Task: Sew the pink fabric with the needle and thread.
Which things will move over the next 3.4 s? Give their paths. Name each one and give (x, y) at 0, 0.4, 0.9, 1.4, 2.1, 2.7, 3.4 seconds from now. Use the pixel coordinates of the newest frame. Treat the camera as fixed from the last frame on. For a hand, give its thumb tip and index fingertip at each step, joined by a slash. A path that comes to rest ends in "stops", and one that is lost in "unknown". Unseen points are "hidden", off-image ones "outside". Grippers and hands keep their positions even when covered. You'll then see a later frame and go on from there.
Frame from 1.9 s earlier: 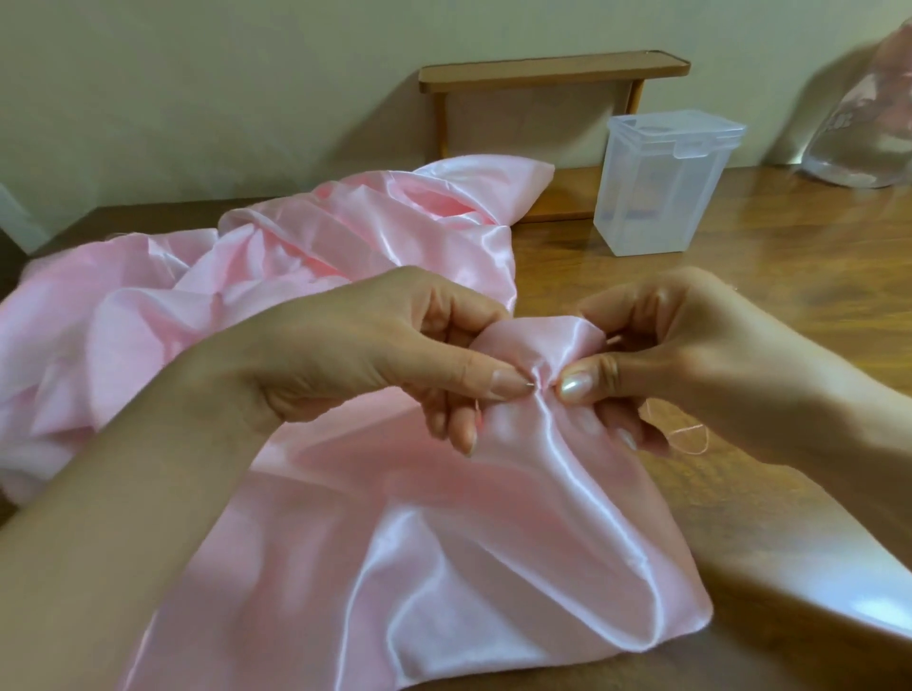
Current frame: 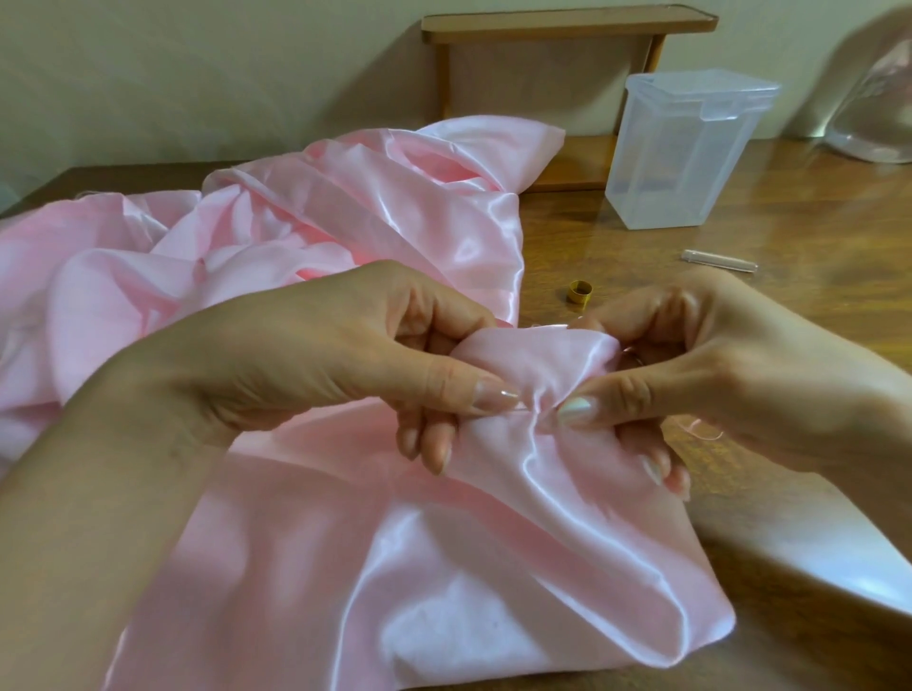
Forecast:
left hand: (503, 419)/(526, 427) (528, 429)/(479, 411) (532, 385)/(482, 410) (554, 431)/(495, 437) (493, 405)/(490, 416) (509, 419)/(501, 419) (523, 419)/(503, 412)
right hand: (581, 452)/(557, 446) (590, 437)/(579, 438) (585, 429)/(587, 432) (535, 418)/(567, 428) (535, 402)/(556, 425) (545, 416)/(550, 417) (530, 409)/(566, 418)

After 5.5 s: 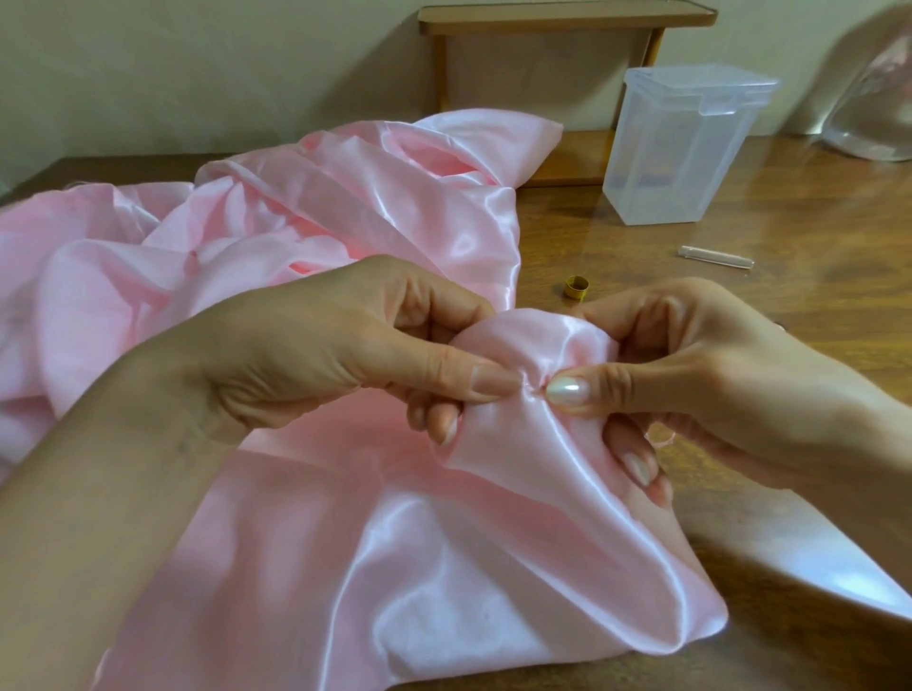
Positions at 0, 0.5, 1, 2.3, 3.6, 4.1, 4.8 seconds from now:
sewing needle with pink thread: hidden (541, 398) (522, 401) (505, 414) (515, 413) hidden hidden

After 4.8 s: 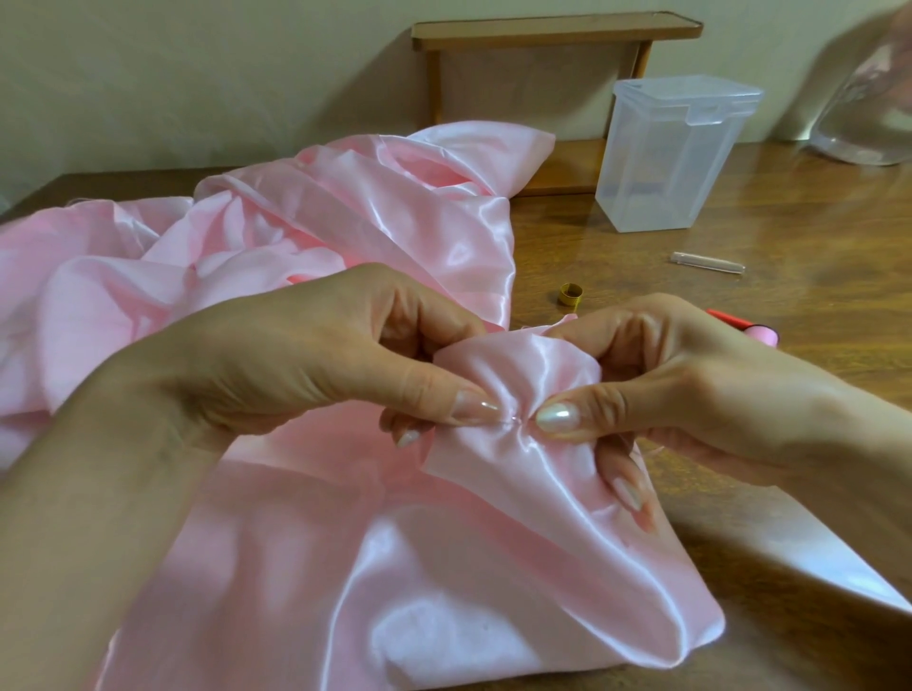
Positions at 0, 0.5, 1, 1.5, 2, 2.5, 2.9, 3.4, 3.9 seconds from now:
sewing needle with pink thread: hidden hidden hidden hidden hidden (521, 416) (531, 411) (521, 435) (513, 422)

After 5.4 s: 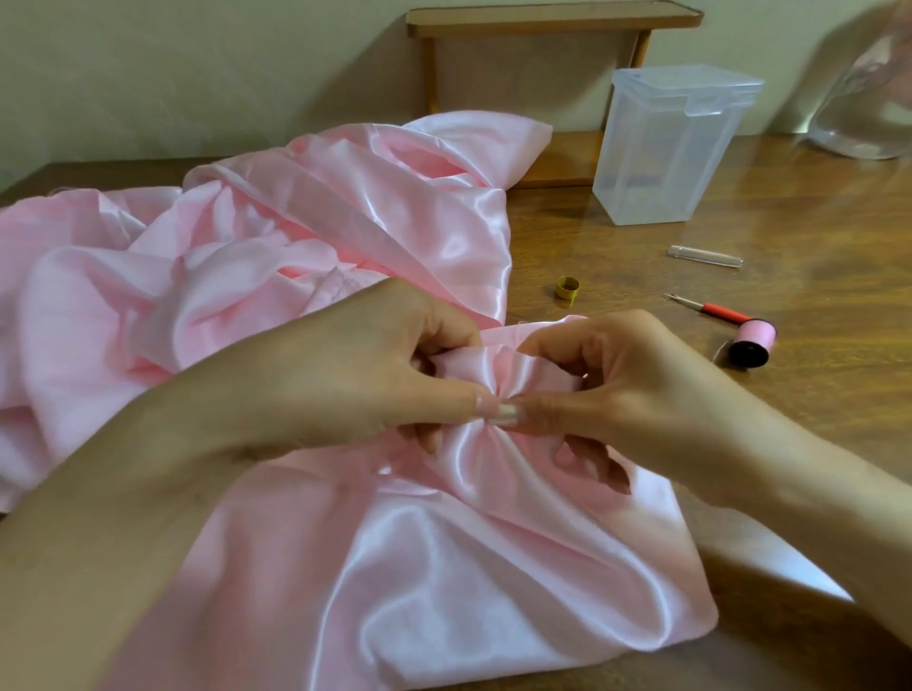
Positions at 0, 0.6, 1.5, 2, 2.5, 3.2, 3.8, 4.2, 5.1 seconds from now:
sewing needle with pink thread: (493, 415) (500, 416) (512, 412) (517, 416) (525, 413) (519, 395) (516, 405) (515, 413) (509, 426)
left hand: (508, 417)/(485, 427) (484, 434)/(476, 407) (508, 453)/(473, 411) (509, 463)/(479, 414) (504, 459)/(519, 434) (499, 435)/(494, 419) (518, 428)/(463, 411) (502, 434)/(461, 417) (500, 427)/(473, 418)
right hand: (487, 424)/(516, 420) (519, 465)/(517, 451) (536, 410)/(536, 424) (536, 418)/(537, 427) (520, 415)/(528, 408) (521, 434)/(523, 413) (530, 405)/(520, 386) (537, 400)/(550, 401) (535, 462)/(525, 455)

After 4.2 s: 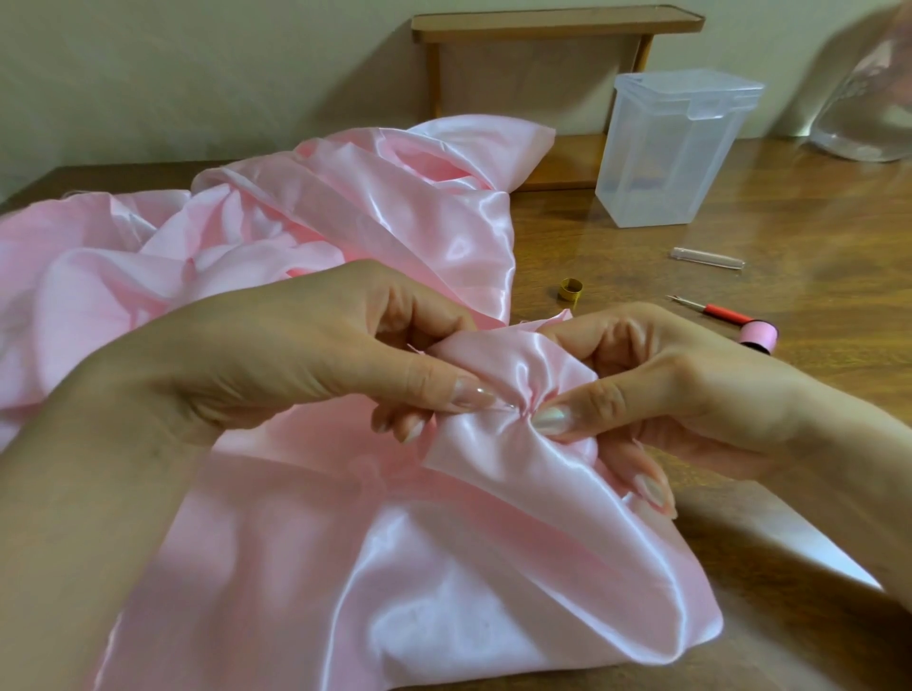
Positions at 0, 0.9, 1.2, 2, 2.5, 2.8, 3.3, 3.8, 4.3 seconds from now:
sewing needle with pink thread: (520, 412) (514, 424) (512, 421) (499, 408) (518, 410) (514, 421) (517, 426) (523, 436) (522, 443)
left hand: (509, 430)/(467, 416) (507, 424)/(479, 416) (476, 416)/(474, 417) (504, 420)/(496, 414) (504, 425)/(458, 416) (544, 409)/(501, 423) (516, 425)/(489, 427) (501, 441)/(474, 422) (494, 450)/(470, 429)
right hand: (541, 400)/(555, 400) (540, 458)/(530, 453) (527, 468)/(535, 458) (519, 444)/(512, 436) (531, 401)/(549, 413) (524, 418)/(534, 416) (523, 419)/(533, 415) (532, 431)/(547, 417) (527, 426)/(538, 419)

